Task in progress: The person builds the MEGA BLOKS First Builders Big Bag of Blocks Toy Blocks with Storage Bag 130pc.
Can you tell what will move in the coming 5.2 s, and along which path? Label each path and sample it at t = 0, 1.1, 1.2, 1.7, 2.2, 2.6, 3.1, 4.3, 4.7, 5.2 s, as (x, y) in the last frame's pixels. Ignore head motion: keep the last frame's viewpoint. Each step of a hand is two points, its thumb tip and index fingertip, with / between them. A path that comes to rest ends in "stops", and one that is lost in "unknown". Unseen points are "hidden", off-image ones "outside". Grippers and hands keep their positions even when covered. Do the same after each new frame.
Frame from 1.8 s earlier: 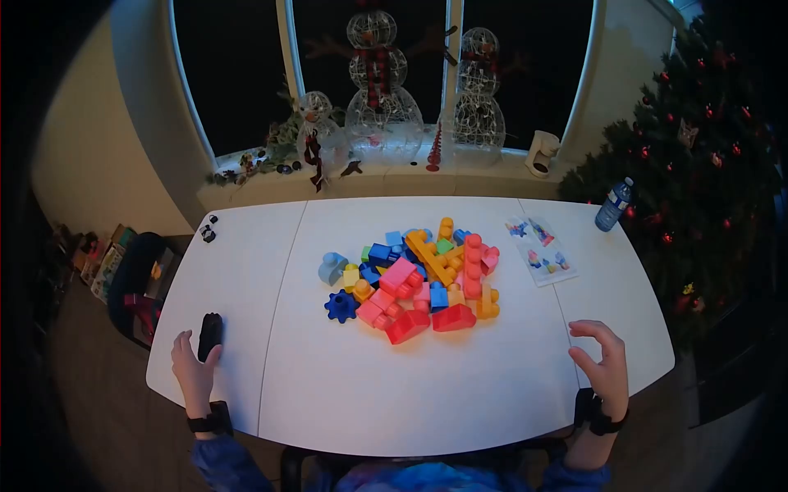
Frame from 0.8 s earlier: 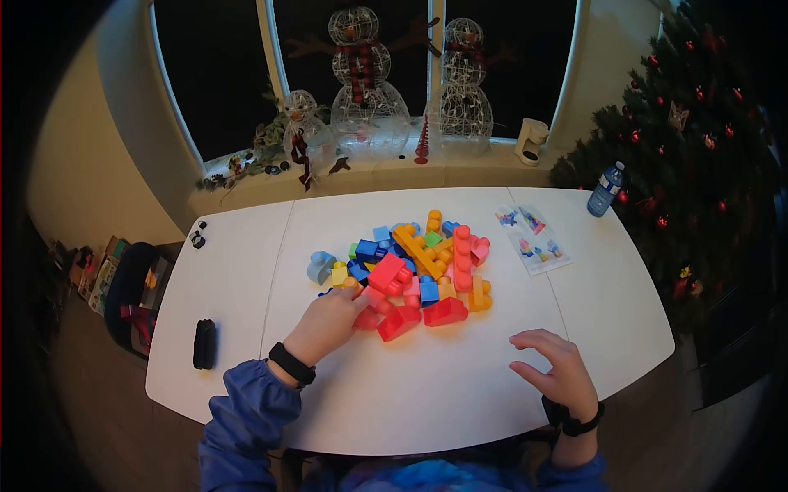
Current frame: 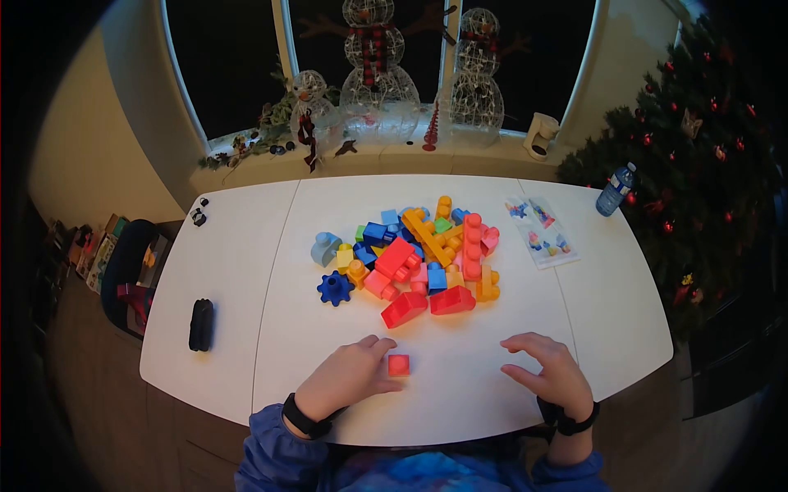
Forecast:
small red one-stud block: (398, 364) (428, 363) (427, 367) (426, 369) (426, 369) (424, 367) (420, 359) stops
small red one-stud block: (380, 285) (380, 285) (380, 285) (409, 334) (397, 359) stops
small red one-stud block: (419, 278) (419, 278) (419, 278) (419, 278) (419, 278) (419, 278) (419, 278) (431, 268) (443, 361) (441, 356)
left hand: (393, 380)/(391, 351) (423, 378)/(426, 351) (422, 379)/(424, 353) (411, 339)/(403, 322) (394, 372)/(392, 349) (401, 376)/(401, 350) (415, 376)/(412, 345) (416, 373)/(412, 356) (415, 372)/(412, 354) (417, 382)/(404, 342)
right hand: (504, 370)/(507, 348) (459, 387)/(456, 359) (460, 389)/(457, 360) (437, 383)/(431, 362) (434, 379)/(429, 364) (432, 377)/(427, 361) (436, 335)/(431, 312) (437, 283)/(439, 259) (448, 373)/(450, 356) (433, 311)/(428, 285)

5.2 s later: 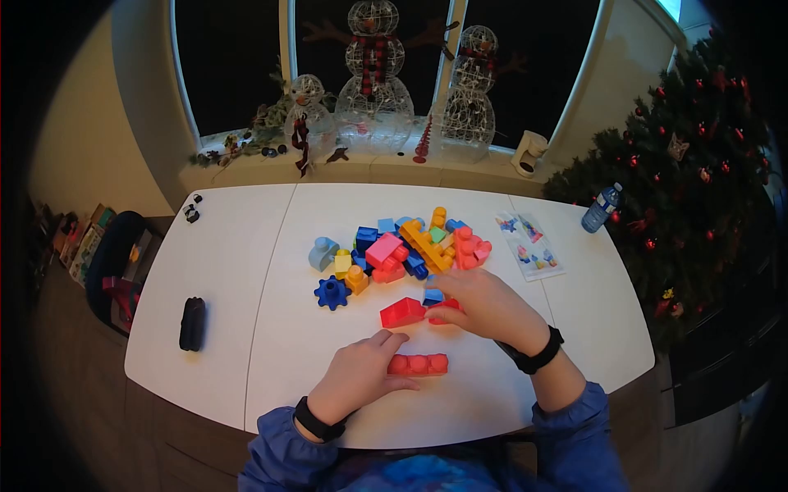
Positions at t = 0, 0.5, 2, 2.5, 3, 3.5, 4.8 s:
small red one-stud block: (388, 274) (379, 274) (461, 361) (461, 356) stops
red sloped block: (401, 312) (401, 312) (401, 312) (401, 312) (401, 312) (406, 311) (384, 382)
left hand: (417, 385)/(404, 346) (412, 380)/(402, 348) (411, 376)/(410, 356) (414, 371)/(410, 350) (380, 347)/(367, 322) (405, 325)/(401, 297) (382, 396)/(378, 374)
right hand: (434, 316)/(429, 291) (392, 276)/(387, 272) (452, 373)/(449, 354) (448, 369)/(450, 350) (475, 367)/(477, 338) (464, 351)/(464, 325) (431, 360)/(442, 343)

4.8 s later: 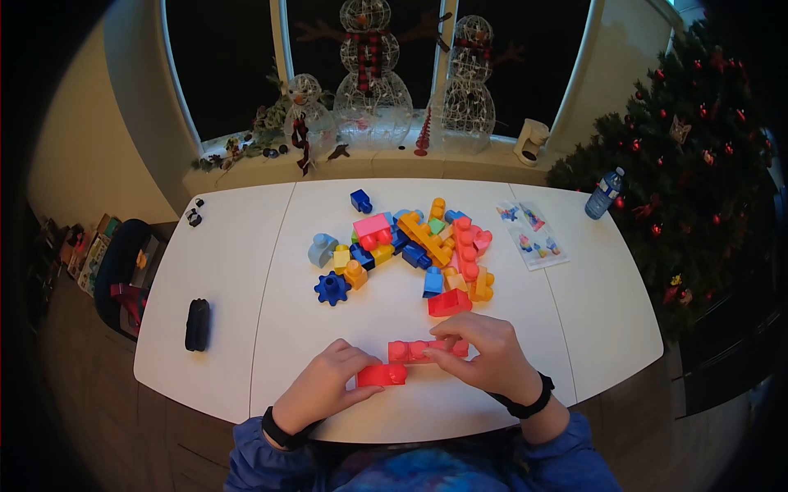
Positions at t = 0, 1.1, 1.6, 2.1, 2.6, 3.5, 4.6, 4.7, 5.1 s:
red sloped block: (449, 304) (449, 304) (449, 304) (449, 304) (449, 304) (446, 304) (476, 368) (469, 372) (466, 369)
red two-stud block: (373, 230) (378, 230) (410, 291) (434, 365) (427, 373) stops
left hand: (380, 390)/(376, 367) (367, 253)/(375, 218) (405, 320)/(408, 270) (402, 387)/(400, 317) (399, 390)/(402, 336) (411, 362)/(409, 312) (396, 382)/(394, 328) (397, 387)/(395, 334) (405, 390)/(399, 334)
right hand: (427, 353)/(437, 335) (462, 349)/(470, 346) (458, 329)/(457, 306) (457, 375)/(456, 353) (441, 385)/(440, 367) (455, 320)/(447, 284) (483, 380)/(475, 358) (475, 384)/(465, 365) (464, 380)/(465, 341)

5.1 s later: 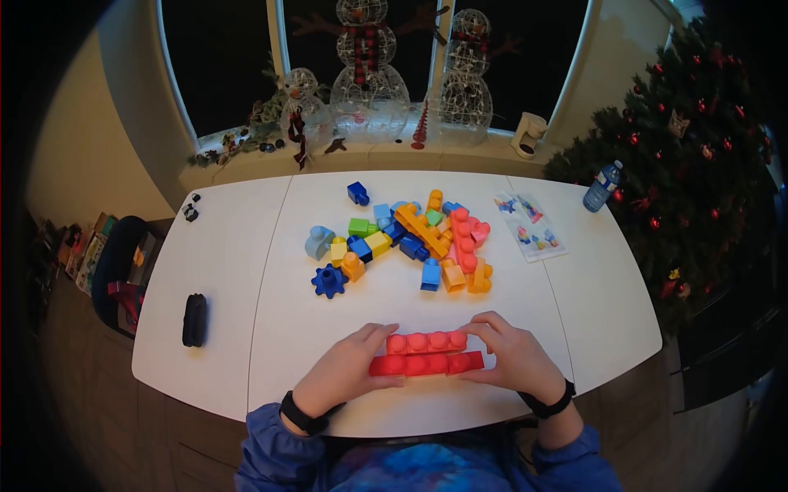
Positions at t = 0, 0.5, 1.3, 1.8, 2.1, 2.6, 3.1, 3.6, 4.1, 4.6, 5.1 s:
red sloped block: (387, 365) (394, 358) (393, 348) (392, 351) (394, 352) (383, 352) stops
red sloped block: (465, 362) (461, 353) (456, 348) (456, 350) (455, 349) (463, 349) stops
left hand: (404, 383)/(398, 326) (406, 373)/(405, 329) (406, 366)/(405, 326) (408, 369)/(404, 328) (410, 369)/(405, 328) (411, 373)/(400, 302) (349, 338)/(337, 318) (334, 342)/(323, 322) (340, 337)/(332, 321) (348, 330)/(336, 312) (359, 337)/(350, 318)
right hand: (463, 372)/(464, 332) (450, 369)/(446, 329) (445, 362)/(440, 325) (446, 365)/(439, 326) (445, 364)/(438, 325) (448, 364)/(447, 312) (484, 351)/(488, 323) (497, 348)/(501, 326) (490, 343)/(491, 322) (487, 333)/(488, 310) (436, 253)/(448, 239)

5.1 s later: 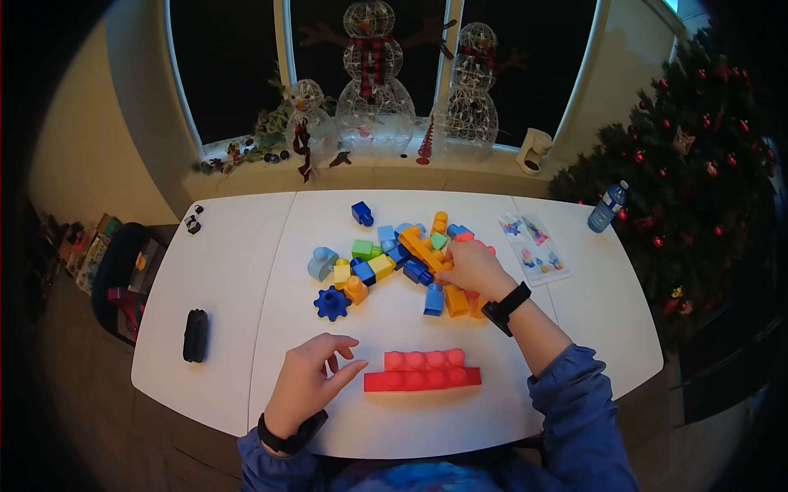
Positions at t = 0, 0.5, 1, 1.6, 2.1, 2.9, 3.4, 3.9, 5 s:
long orange four-stud block: (422, 252) (423, 253) (424, 299) (431, 354) stops
long red four-stud block: (465, 239) (465, 239) (465, 239) hidden hidden (469, 261) (443, 326) (431, 382) (427, 379)
left hand: (361, 365)/(352, 346) (360, 364)/(353, 345) (381, 324)/(373, 286) (394, 371)/(395, 340) (389, 374)/(392, 348) (384, 380)/(377, 342) (378, 376)/(371, 334) (384, 396)/(392, 371) (389, 394)/(380, 356)
right hand: (440, 277)/(452, 264) (440, 270)/(446, 257) (458, 322)/(460, 290) (468, 362)/(467, 340) (462, 366)/(459, 351) (468, 289)/(483, 283) (484, 344)/(481, 323) (466, 387)/(465, 374) (463, 387)/(466, 357)

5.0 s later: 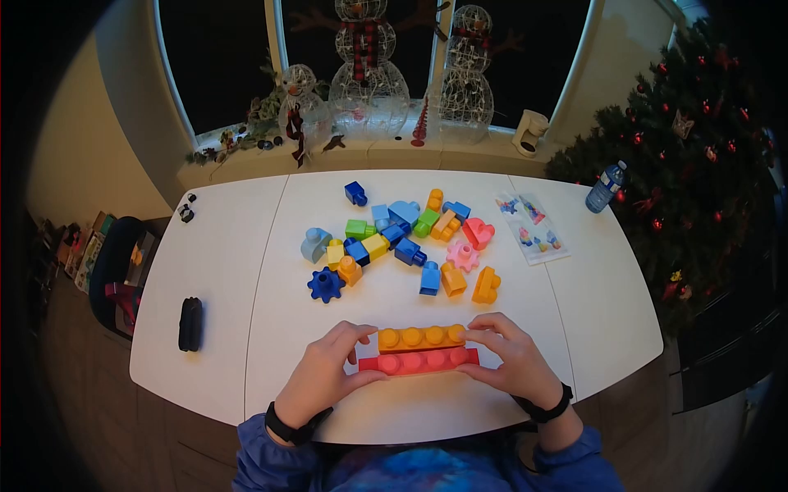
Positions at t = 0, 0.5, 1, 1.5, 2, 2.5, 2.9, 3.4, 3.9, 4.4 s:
small orange one-stud block: (453, 279) (453, 279) (453, 279) (453, 279) (453, 279) (451, 274) (406, 317) (389, 331) stops
left hand: (385, 376)/(375, 337) (389, 369)/(388, 323) (388, 368)/(389, 326) (387, 369)/(388, 326) (387, 369)/(389, 325) (388, 370)/(383, 320) (392, 343)/(388, 295) (383, 348)/(380, 321) (399, 369)/(386, 308) (395, 371)/(387, 317)
right hand: (460, 368)/(463, 337) (456, 367)/(454, 322) (457, 365)/(453, 322) unknown

